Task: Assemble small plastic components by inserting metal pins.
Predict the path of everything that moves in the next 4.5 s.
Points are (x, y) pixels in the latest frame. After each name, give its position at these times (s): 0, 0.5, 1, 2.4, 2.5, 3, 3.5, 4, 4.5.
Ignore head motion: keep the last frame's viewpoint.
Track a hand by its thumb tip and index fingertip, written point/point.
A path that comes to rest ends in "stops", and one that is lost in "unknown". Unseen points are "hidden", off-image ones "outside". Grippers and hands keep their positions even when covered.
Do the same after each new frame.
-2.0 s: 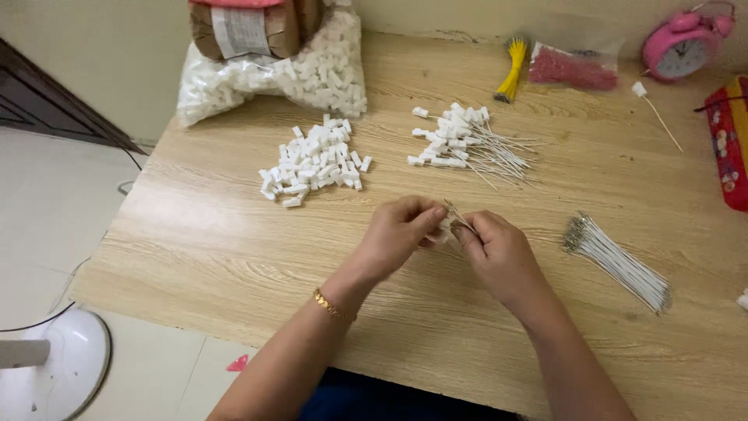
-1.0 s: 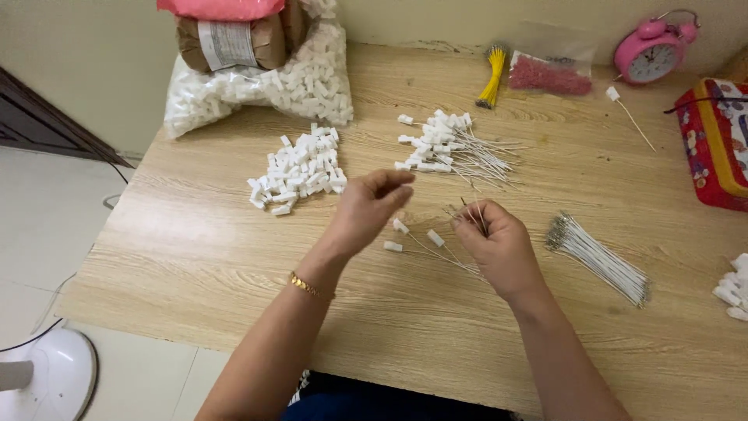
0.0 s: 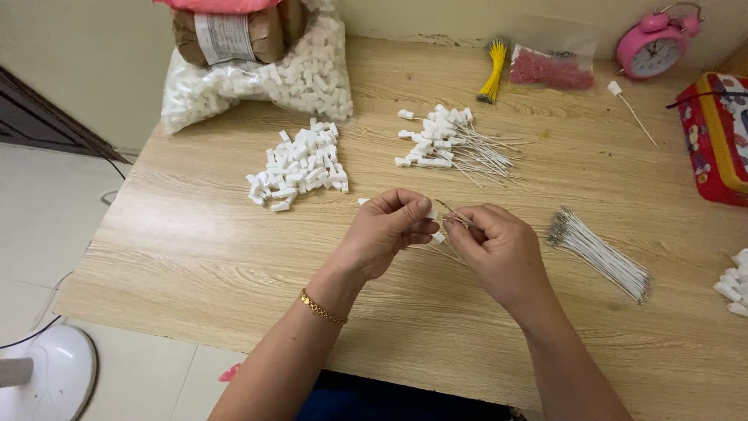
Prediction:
small bunch of white wires with metal pins: (459, 218) (469, 216) (461, 223) (472, 214) (475, 214) (478, 216) (475, 220) (471, 217) (456, 226)
white plastic connector: (431, 214) (430, 213) (434, 218) (420, 228) (420, 228) hidden hidden hidden hidden
white plastic connector: (363, 202) (363, 202) (363, 202) (404, 203) (407, 203) (437, 212) stops
left hand: (425, 200)/(422, 205) (421, 198)/(421, 206) (425, 203)/(421, 210) (381, 207)/(380, 198) (402, 209)/(407, 200) (424, 210)/(434, 204) (421, 208)/(433, 203) (427, 210)/(436, 206) (426, 216)/(426, 209)
right hand: (449, 226)/(446, 225) (455, 226)/(454, 224) (449, 228)/(450, 225) (460, 219)/(455, 200) (462, 218)/(454, 210) (461, 223)/(459, 222) (460, 225)/(457, 230) (460, 226)/(456, 229) (452, 237)/(447, 236)

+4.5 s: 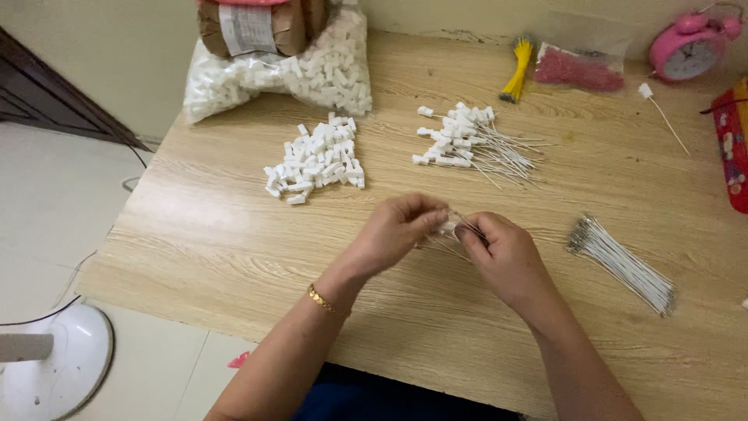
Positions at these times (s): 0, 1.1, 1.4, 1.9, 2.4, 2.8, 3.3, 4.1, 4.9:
small bunch of white wires with metal pins: (472, 229) (484, 224) (487, 221) (496, 223) (494, 224) (486, 218) (476, 215) (485, 223) (480, 231)
left hand: (442, 218)/(442, 211) (454, 212)/(455, 202) (437, 202)/(439, 195) (436, 202)/(441, 186) (442, 206)/(445, 191) (444, 211)/(444, 196) (443, 214)/(441, 203) (345, 198)/(346, 184) (427, 201)/(430, 189)
right hand: (467, 241)/(462, 239) (470, 232)/(471, 225) (472, 221)/(469, 218) (476, 223)/(473, 217) (475, 220)/(471, 222) (474, 220)/(470, 223) (465, 220)/(467, 225) (477, 227)/(474, 211) (464, 231)/(464, 230)

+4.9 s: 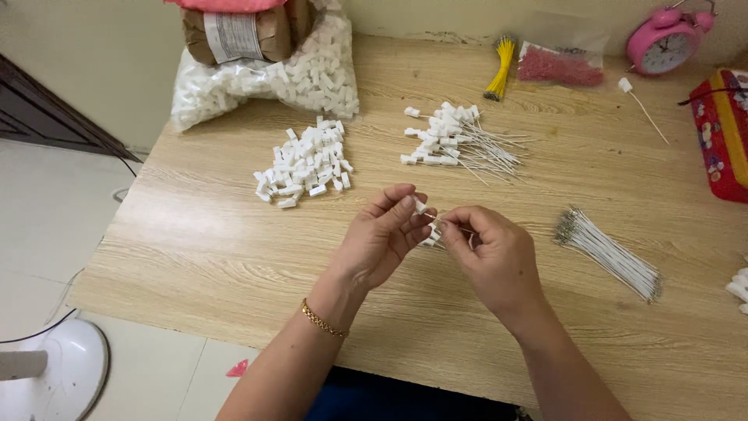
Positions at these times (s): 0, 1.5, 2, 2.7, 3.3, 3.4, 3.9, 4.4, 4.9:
thicker bunch of white wires with metal pins: hidden hidden hidden (633, 206) (482, 193) (478, 196) (489, 190) (480, 188) (473, 193)
white plastic connector: hidden hidden (385, 187) (436, 194) (447, 195) (441, 195) (444, 192) (436, 190) (442, 194)
left hand: (407, 199)/(410, 187) (349, 187)/(341, 183) (382, 199)/(387, 181) (431, 202)/(435, 184) (443, 197)/(446, 189) (441, 200)/(442, 192) (437, 190)/(442, 188) (421, 179)/(436, 179) (432, 195)/(436, 183)
right hand: (443, 227)/(443, 227) (538, 215)/(537, 207) (592, 242)/(592, 241) (617, 214)/(619, 206) (462, 209)/(466, 201) (459, 211)/(463, 205) (471, 201)/(469, 201) (470, 195)/(470, 204) (462, 203)/(468, 209)

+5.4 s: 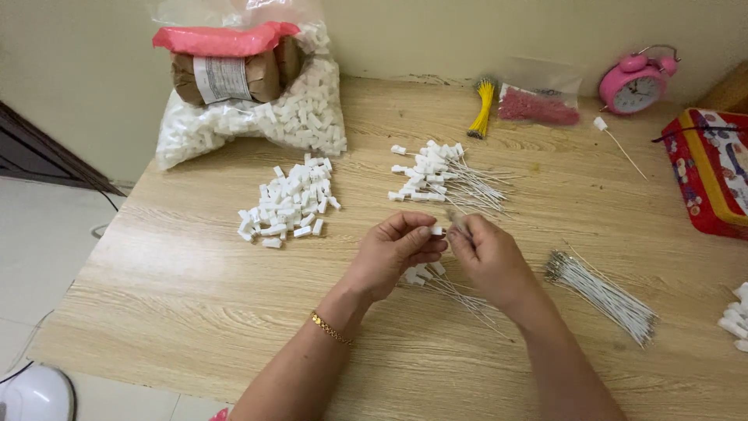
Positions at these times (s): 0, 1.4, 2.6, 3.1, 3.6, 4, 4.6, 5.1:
thicker bunch of white wires with metal pins: (460, 225) (475, 227) (477, 226) (470, 226) (463, 228) (459, 216) (482, 223) (474, 223)
white plastic connector: (437, 230) hidden hidden hidden hidden (425, 240) stops
white plastic connector: hidden (444, 221) (438, 225) (441, 225) (446, 228) (420, 222) (420, 222) hidden
left hand: (424, 229)/(428, 220) (446, 233)/(445, 211) (437, 229)/(436, 213) (435, 230)/(435, 217) (443, 234)/(441, 221) (339, 224)/(323, 208) (410, 223)/(418, 214) (424, 207)/(438, 212)
right hand: (444, 241)/(451, 246) (460, 233)/(457, 231) (461, 233)/(461, 239) (452, 230)/(454, 235) (453, 239)/(466, 245) (452, 229)/(449, 233) (459, 233)/(458, 224) (457, 229)/(456, 234)

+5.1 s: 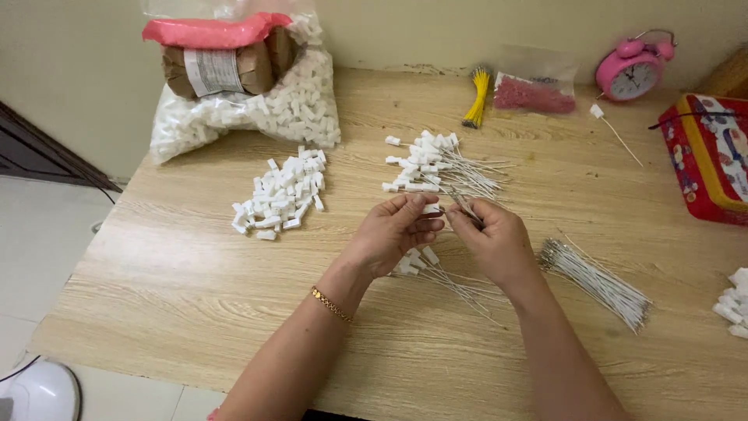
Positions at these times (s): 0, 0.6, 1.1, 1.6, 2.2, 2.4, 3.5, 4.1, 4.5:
thicker bunch of white wires with metal pins: (467, 210) (467, 212) (464, 211) (461, 211) (463, 214) (464, 213) (446, 205) (468, 208) (466, 212)
left hand: (418, 195)/(433, 200) (420, 198)/(435, 204) (423, 197)/(433, 205) (423, 196)/(434, 202) (422, 195)/(432, 203) (422, 196)/(433, 203) (381, 195)/(363, 182) (376, 203)/(378, 196) (439, 206)/(438, 200)

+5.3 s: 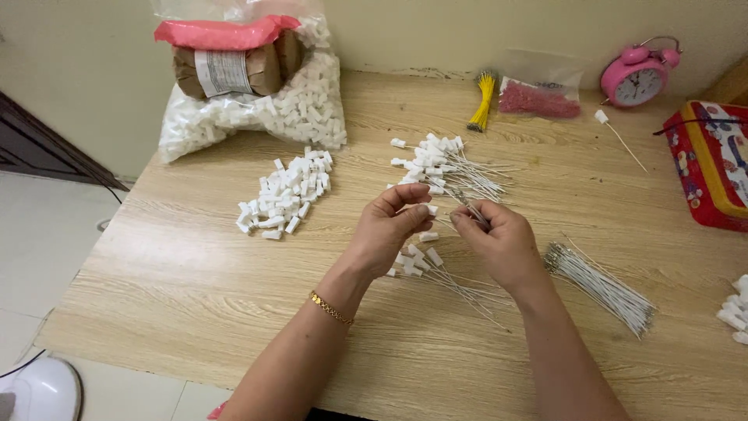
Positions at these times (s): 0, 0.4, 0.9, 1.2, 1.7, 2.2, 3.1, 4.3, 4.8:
thicker bunch of white wires with metal pins: (475, 213) (470, 213) (465, 212) (457, 216) (457, 207) (461, 209) (462, 213) stops
left hand: (426, 207)/(425, 188) (430, 212)/(428, 192) (432, 215)/(432, 199) (434, 218)/(432, 205) (333, 200)/(320, 176) (329, 184)/(329, 177) (430, 207)/(432, 205) (422, 201)/(425, 198) (427, 206)/(426, 207)
right hand: (456, 221)/(454, 220) (449, 224)/(449, 220) (454, 220)/(453, 221) (450, 224)/(447, 226) (447, 209)/(445, 216) (448, 219)/(448, 206) (448, 222)/(450, 214) (450, 223)/(452, 222) (451, 224)/(450, 223)

